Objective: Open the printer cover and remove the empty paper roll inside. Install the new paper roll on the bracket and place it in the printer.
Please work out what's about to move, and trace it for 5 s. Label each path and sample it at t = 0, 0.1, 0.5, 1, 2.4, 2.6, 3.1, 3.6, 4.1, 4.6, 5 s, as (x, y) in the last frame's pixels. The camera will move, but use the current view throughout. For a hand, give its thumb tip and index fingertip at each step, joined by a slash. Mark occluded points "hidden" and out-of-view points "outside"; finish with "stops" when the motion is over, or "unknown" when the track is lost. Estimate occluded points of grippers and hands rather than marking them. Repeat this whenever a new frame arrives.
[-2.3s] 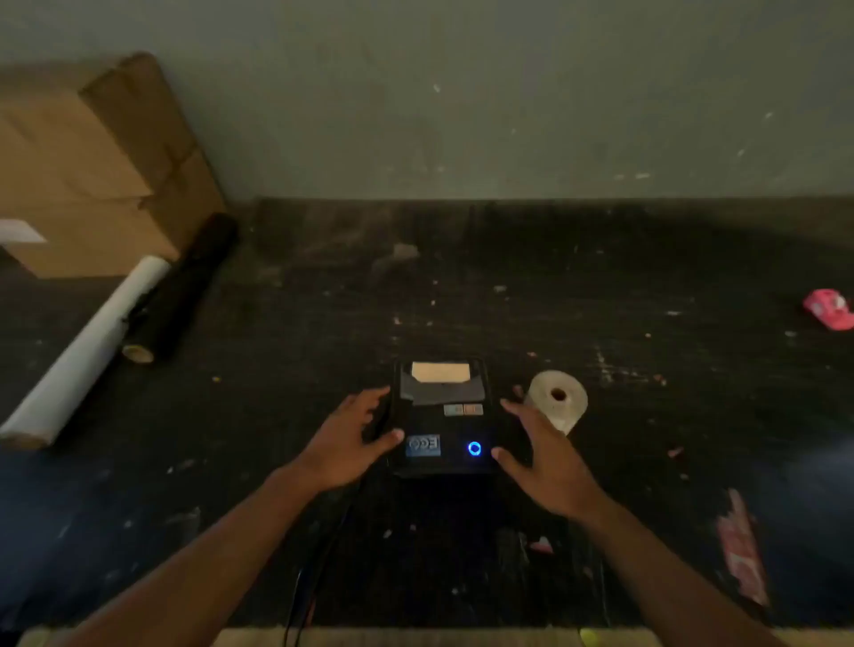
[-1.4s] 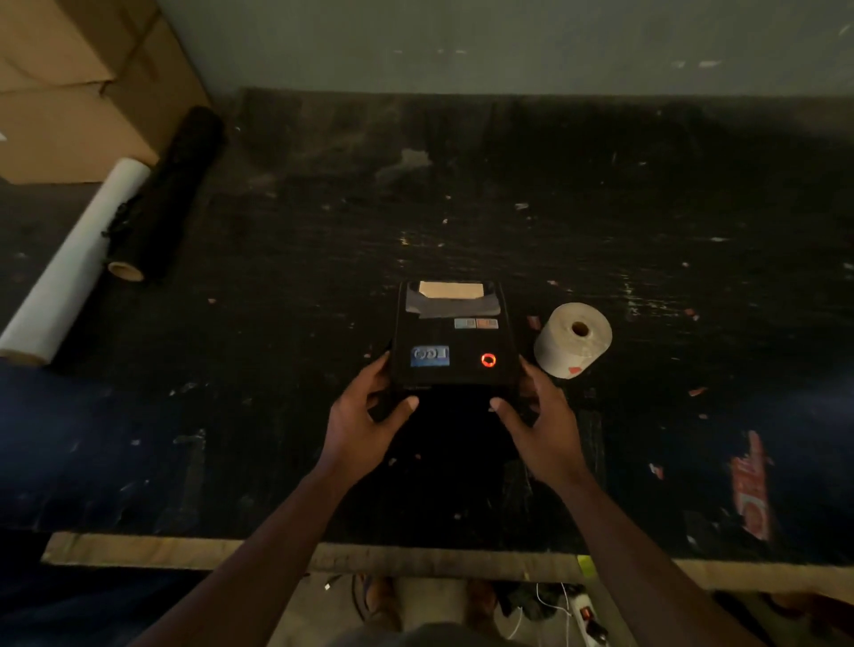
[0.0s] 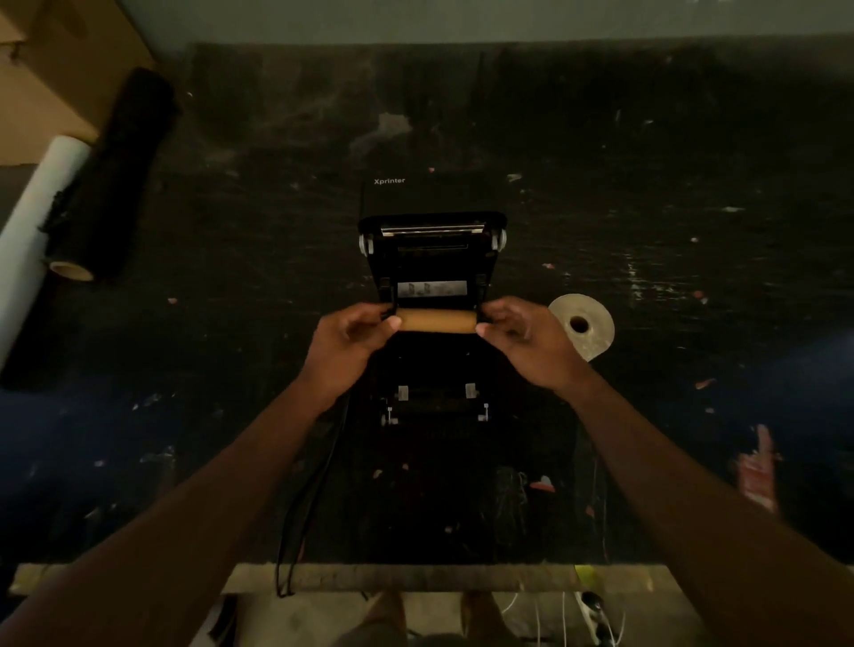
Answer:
empty brown cardboard core: (436, 321) (445, 338) (513, 430) (592, 424) (599, 455) (599, 455) (599, 455) (592, 449) (612, 416) (634, 378) (620, 412)
white printer paper roll: (579, 330) (579, 330) (579, 330) (579, 330) (584, 332) (612, 349) (593, 374) (547, 358) (530, 366) (532, 364) (513, 361)
black plastic spindle: hidden hidden (556, 441) (627, 444) hidden hidden hidden hidden hidden hidden hidden
black plastic spindle end plate: (480, 312) (490, 331) (575, 449) hidden hidden hidden hidden hidden hidden hidden hidden
black plastic spindle end plate: (395, 308) (401, 317) (469, 407) (565, 389) hidden hidden hidden hidden hidden hidden hidden
small orange tape piece: (574, 367) (574, 367) (574, 367) (574, 367) (593, 354) (624, 362) (614, 393) hidden hidden hidden hidden
left hand: (395, 321)/(398, 307) (400, 333)/(405, 323) (472, 420)/(470, 411) (566, 404)/(565, 399) (601, 334)/(567, 313) (616, 336)/(588, 332) (608, 365)/(568, 356) (545, 348)/(526, 356) (519, 358)/(508, 364) (516, 352)/(511, 361) (498, 356)/(478, 348)
right hand: (479, 330)/(473, 313) (489, 346)/(485, 332) (579, 442)/(577, 434) (631, 429)/(615, 428) (640, 454)/(645, 442) (643, 388)/(661, 359) (628, 402)/(632, 391) (591, 452)/(599, 449) (594, 402)/(606, 385) (613, 355)/(623, 349) (580, 366)/(585, 350)

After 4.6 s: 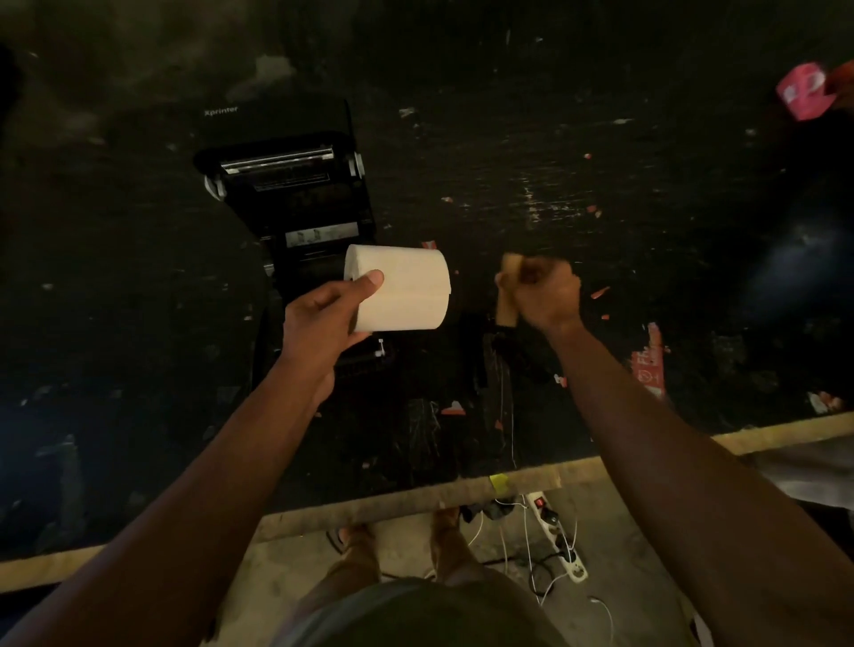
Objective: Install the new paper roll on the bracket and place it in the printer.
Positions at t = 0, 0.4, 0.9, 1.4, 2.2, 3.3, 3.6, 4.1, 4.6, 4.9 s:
empty brown cardboard core: (508, 289) (500, 327) (515, 315) (531, 303) stops
white printer paper roll: (399, 287) (381, 286) (369, 293) (385, 320) (400, 342) (377, 344) (375, 345) (402, 346) (503, 320) (568, 314)
black plastic spindle: hidden hidden (473, 353) (482, 305) (453, 334) hidden hidden hidden (459, 303) (523, 294)
black plastic spindle end plate: hidden hidden hidden hidden hidden (437, 329) (428, 327) (455, 344) hidden hidden
left hand: (376, 276)/(375, 286) (352, 279)/(348, 280) (333, 293)/(337, 289) (342, 319)/(351, 312) (357, 343)/(364, 335) (332, 338)/(362, 330) (331, 340)/(356, 328) (369, 337)/(361, 346) (461, 284)/(448, 293) (461, 332)/(459, 312)
right hand: (500, 274)/(513, 268) (476, 292)/(482, 276) (466, 307)/(466, 293) (540, 297)/(541, 285) (526, 344)/(527, 335) (439, 345)/(453, 314) (434, 349)/(443, 319) (461, 340)/(461, 332) (542, 311)/(531, 310) (612, 309)/(606, 303)

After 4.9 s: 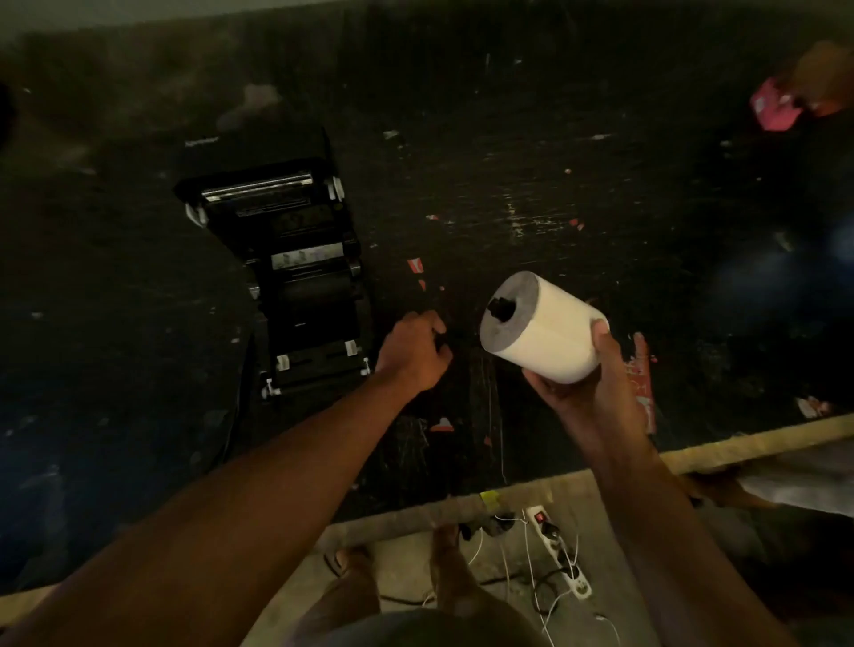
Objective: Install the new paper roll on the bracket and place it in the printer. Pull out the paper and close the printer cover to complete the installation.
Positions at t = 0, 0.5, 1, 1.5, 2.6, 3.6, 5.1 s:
white printer paper roll: (544, 328) (561, 363) (507, 355) (465, 360) (290, 372) (316, 299) (317, 302)
black plastic spindle: (502, 310) (520, 341) (461, 342) (416, 349) hidden hidden hidden
black plastic spindle end plate: hidden (451, 339) (435, 330) (406, 340) hidden hidden hidden
left hand: (445, 348)/(443, 328) (452, 350)/(443, 338) (416, 337)/(434, 324) (388, 346)/(404, 324) (243, 410)/(234, 381) (282, 323)/(262, 296) (280, 340)/(276, 336)
right hand: (588, 322)/(583, 316) (612, 360)/(614, 343) (552, 350)/(540, 343) (500, 355)/(493, 350) (296, 370)/(324, 349) (325, 297)/(340, 285) (343, 325)/(346, 320)

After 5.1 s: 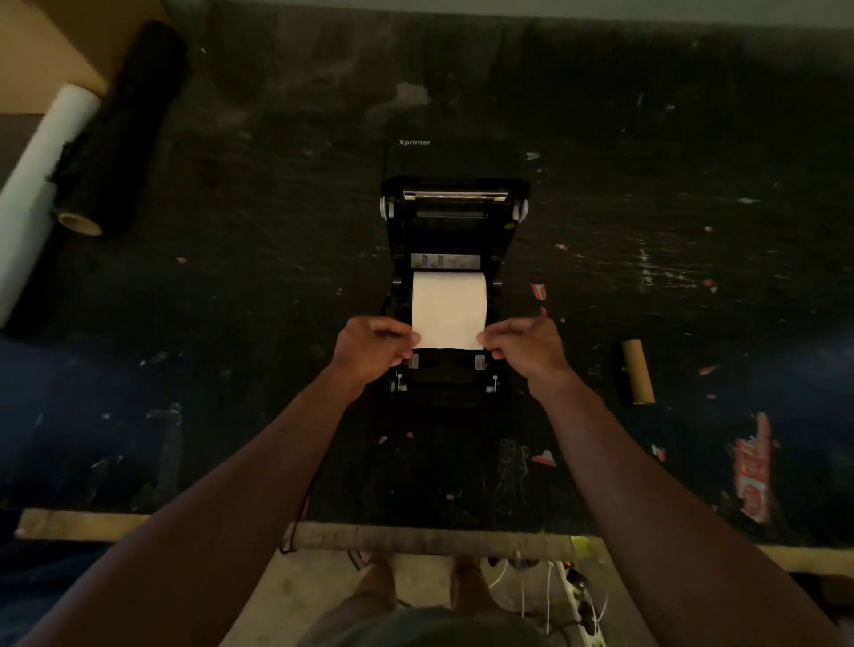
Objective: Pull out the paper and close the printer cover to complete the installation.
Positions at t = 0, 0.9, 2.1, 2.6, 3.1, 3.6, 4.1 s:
black printer cover: (455, 184) (455, 184) (455, 184) (455, 184) (455, 184) (455, 181) (451, 321)
left hand: (418, 339)/(413, 334) (419, 349)/(409, 346) (427, 398)/(441, 366) (421, 393)/(437, 389) (428, 443)/(437, 417) (406, 174)/(387, 150) (397, 372)/(385, 328)
right hand: (480, 339)/(483, 333) (485, 348)/(487, 346) (459, 402)/(455, 374) (479, 403)/(465, 400) (473, 443)/(463, 420) (506, 153)/(519, 149) (510, 369)/(521, 348)

